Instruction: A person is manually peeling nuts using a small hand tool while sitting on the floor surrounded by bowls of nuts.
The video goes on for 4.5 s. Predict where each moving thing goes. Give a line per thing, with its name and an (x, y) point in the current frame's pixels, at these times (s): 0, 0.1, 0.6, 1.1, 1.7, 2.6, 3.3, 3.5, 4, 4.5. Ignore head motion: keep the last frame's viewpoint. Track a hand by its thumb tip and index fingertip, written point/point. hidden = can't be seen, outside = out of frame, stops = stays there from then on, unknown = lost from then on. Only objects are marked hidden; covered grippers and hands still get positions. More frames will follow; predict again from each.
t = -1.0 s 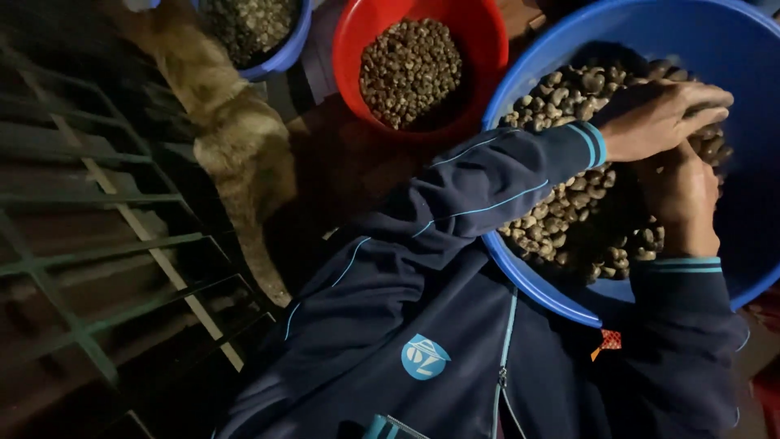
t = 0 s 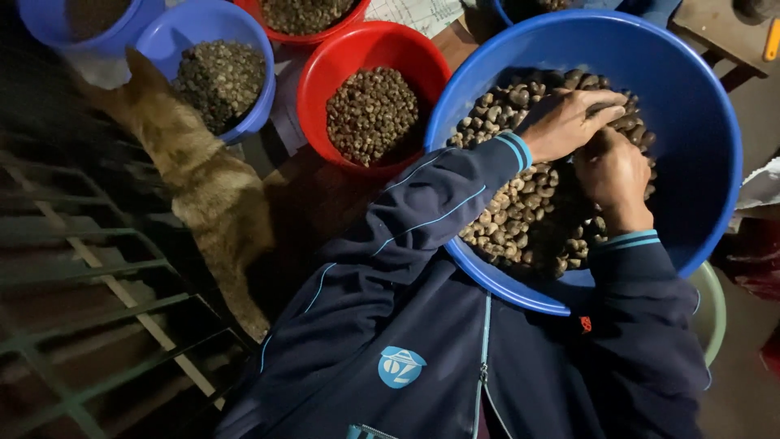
small metal peeling blade: (598, 109) (596, 110) (603, 100) (594, 100) (565, 89) (567, 91) (576, 92) (577, 91) (574, 88) (563, 96)
single cashew nut: hidden hidden hidden hidden (603, 106) (608, 106) (619, 104) (621, 102) (616, 106) (602, 108)
left hand: (618, 114)/(626, 101) (617, 115)/(623, 106) (625, 108)/(632, 98) (624, 111)/(635, 105) (598, 99)/(608, 93) (603, 104)/(611, 98) (611, 106)/(621, 103) (611, 105)/(624, 98) (610, 101)/(618, 98) (596, 106)/(602, 103)
right hand: (588, 153)/(593, 145) (602, 146)/(607, 140) (578, 159)/(584, 136) (626, 123)/(629, 109) (597, 116)/(611, 96) (600, 116)/(615, 100) (612, 115)/(619, 93) (623, 112)/(624, 90) (607, 117)/(616, 93) (598, 114)/(599, 94)

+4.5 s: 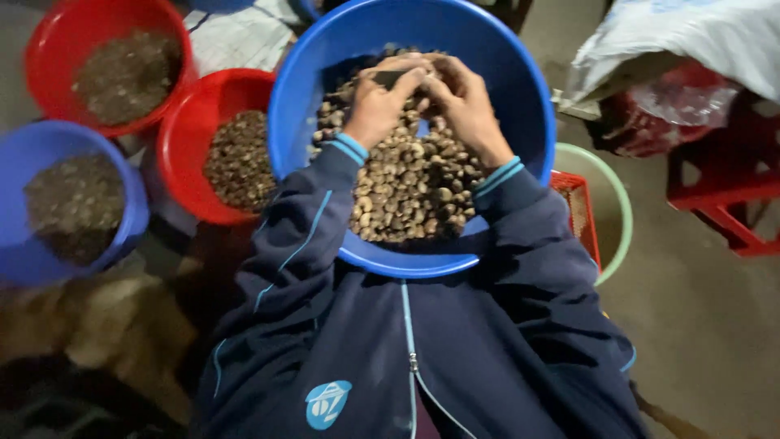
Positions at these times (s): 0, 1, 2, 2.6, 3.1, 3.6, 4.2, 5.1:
large blue basin of cashew nuts: (412, 134) (412, 134) (412, 134) (412, 134) (412, 134) (426, 132) (436, 112) (486, 99)
small metal peeling blade: (390, 78) (444, 56) (419, 71) (401, 78) (409, 66) (252, 104) hidden hidden
red basin of cashew nuts: (232, 146) (232, 146) (232, 146) (232, 146) (232, 146) (232, 146) (248, 156) (254, 156)
left hand: (420, 75)/(426, 69) (468, 59)/(475, 51) (442, 65)/(449, 59) (427, 79)/(433, 70) (436, 62)/(445, 56) (242, 86)/(291, 72) (223, 188)/(228, 180) (228, 203)/(233, 200)
right hand: (426, 80)/(421, 62) (448, 75)/(440, 66) (491, 71)/(500, 48) (557, 205)/(553, 208) (615, 137)/(587, 133) (553, 136)/(558, 120) (567, 151)/(570, 139) (608, 171)/(613, 155)

